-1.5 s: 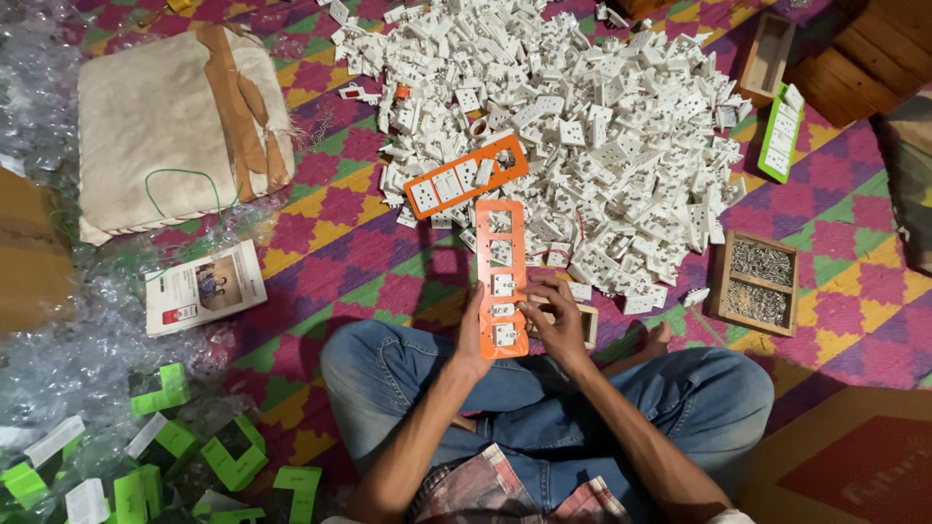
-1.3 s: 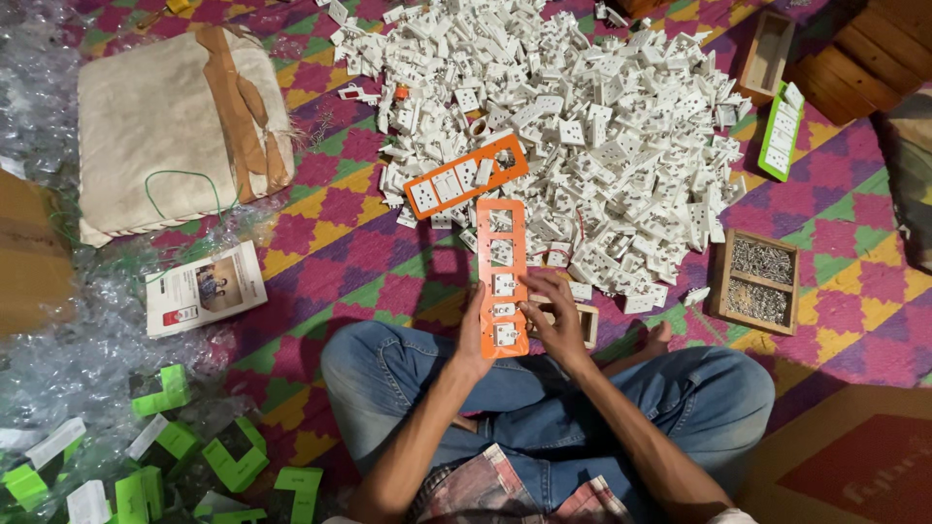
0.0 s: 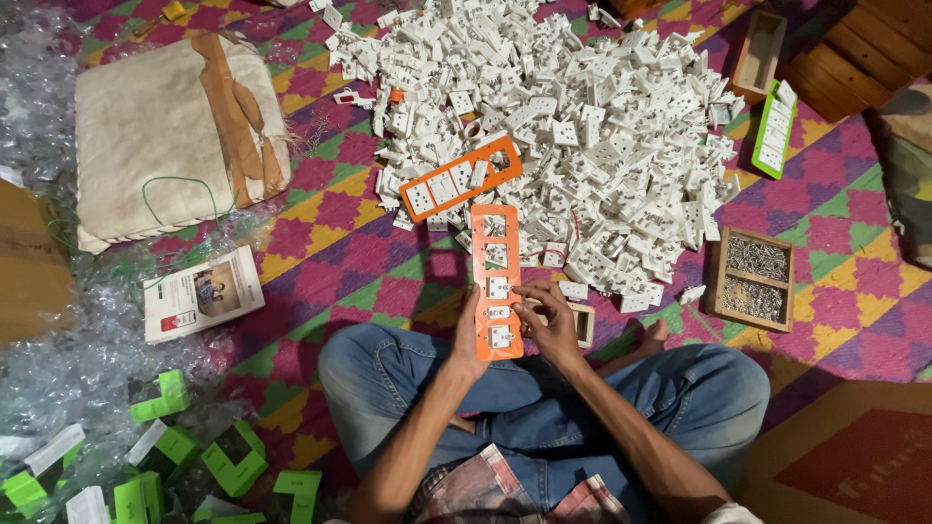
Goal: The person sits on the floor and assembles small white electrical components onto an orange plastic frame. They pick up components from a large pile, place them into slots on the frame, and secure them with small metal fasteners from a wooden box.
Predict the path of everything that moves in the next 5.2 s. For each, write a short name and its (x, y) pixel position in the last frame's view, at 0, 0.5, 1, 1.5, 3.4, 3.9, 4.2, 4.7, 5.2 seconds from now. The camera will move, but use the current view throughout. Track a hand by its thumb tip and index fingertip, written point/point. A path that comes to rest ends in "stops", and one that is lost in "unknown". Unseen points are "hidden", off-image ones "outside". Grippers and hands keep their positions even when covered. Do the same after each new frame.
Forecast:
orange plastic frame with three white components: (497, 282) (506, 278) (500, 280) (538, 276) (536, 297) (539, 297) (540, 301) stops
left hand: (475, 288)/(507, 288) (484, 287)/(508, 283) (477, 288)/(504, 285) (530, 317)/(508, 286) (526, 331)/(502, 284) (529, 331)/(506, 305) (528, 334)/(509, 309) (532, 339)/(516, 310) (529, 343)/(520, 313)
right hand: (516, 307)/(513, 293) (522, 302)/(522, 284) (519, 304)/(516, 289) (605, 263)/(605, 260) unknown

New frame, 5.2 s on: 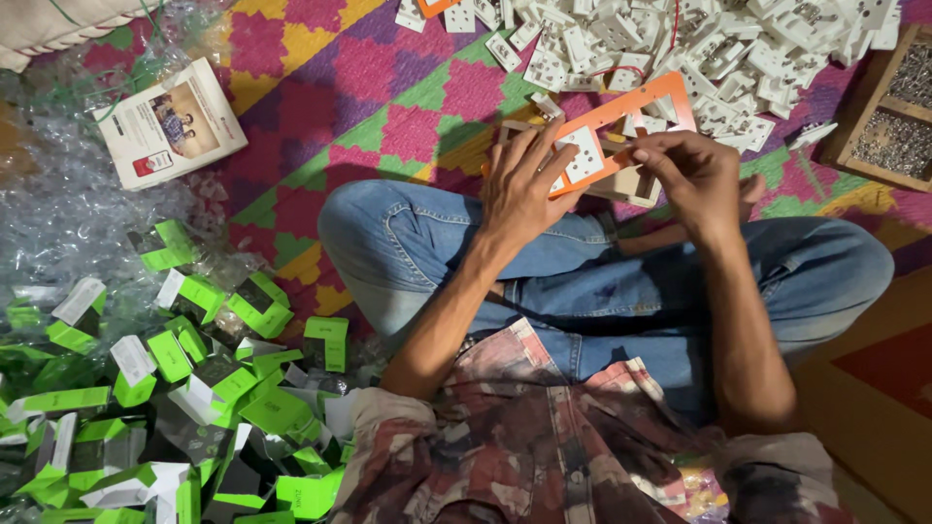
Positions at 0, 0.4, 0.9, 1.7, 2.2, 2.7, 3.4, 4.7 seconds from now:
orange plastic frame with three white components: (600, 140) (600, 139) (599, 140) (598, 137) (596, 137) (597, 130) (611, 121) (623, 123)
left hand: (578, 189)/(571, 150) (575, 187)/(568, 149) (575, 187)/(569, 148) (570, 195)/(569, 149) (572, 192)/(567, 147) (570, 180)/(564, 144) (590, 174)/(594, 132) (592, 187)/(598, 146)
right hand: (642, 152)/(639, 148) (602, 172)/(602, 165) (598, 168)/(596, 159) (584, 184)/(584, 169) (584, 188)/(586, 173) (585, 183)/(594, 174) (631, 150)/(611, 140) (641, 133)/(650, 121)

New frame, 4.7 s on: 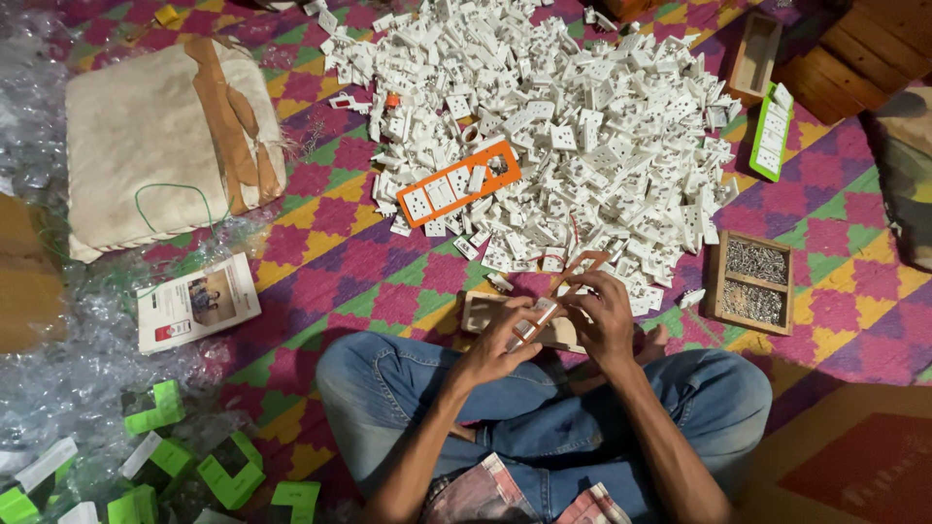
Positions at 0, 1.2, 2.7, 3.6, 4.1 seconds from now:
orange plastic frame with three white components: (553, 301) (518, 279) stops
left hand: (539, 349)/(538, 318) (498, 314)/(500, 290) (491, 311)/(495, 286) (497, 314)/(502, 289) (498, 317)/(500, 291)
right hand: (564, 305)/(567, 296) (736, 229)/(734, 234) (725, 298)/(749, 301) (725, 309)/(726, 306) (725, 306)/(724, 308)

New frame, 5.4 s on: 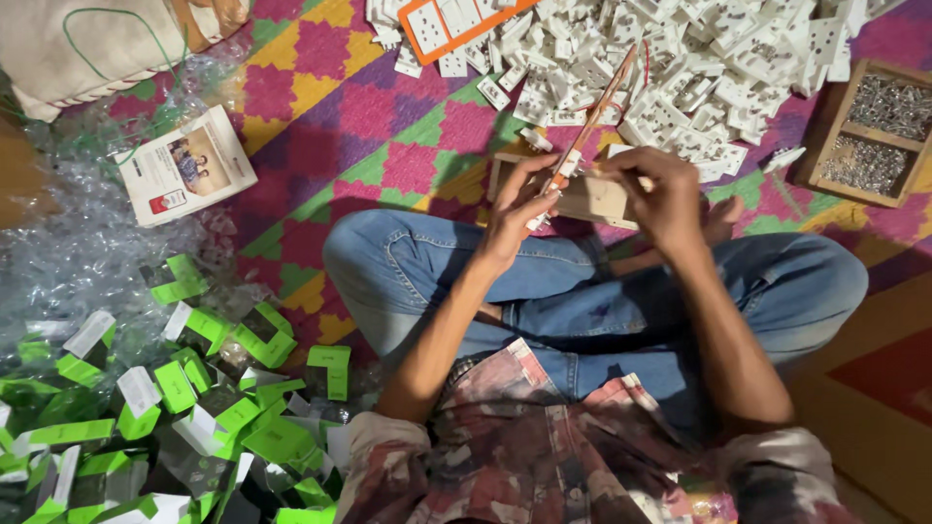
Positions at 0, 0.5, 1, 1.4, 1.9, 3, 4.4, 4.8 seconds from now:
orange plastic frame with three white components: (581, 138) (595, 150) (600, 150) (599, 148) (594, 148) (592, 145) (588, 146) (589, 152)
left hand: (551, 197)/(553, 160) (564, 207)/(568, 172) (566, 210)/(572, 173) (564, 206)/(567, 171) stops
right hand: (611, 172)/(610, 165) (593, 178)/(594, 168) (597, 182)/(597, 173) (591, 182)/(599, 170) stops

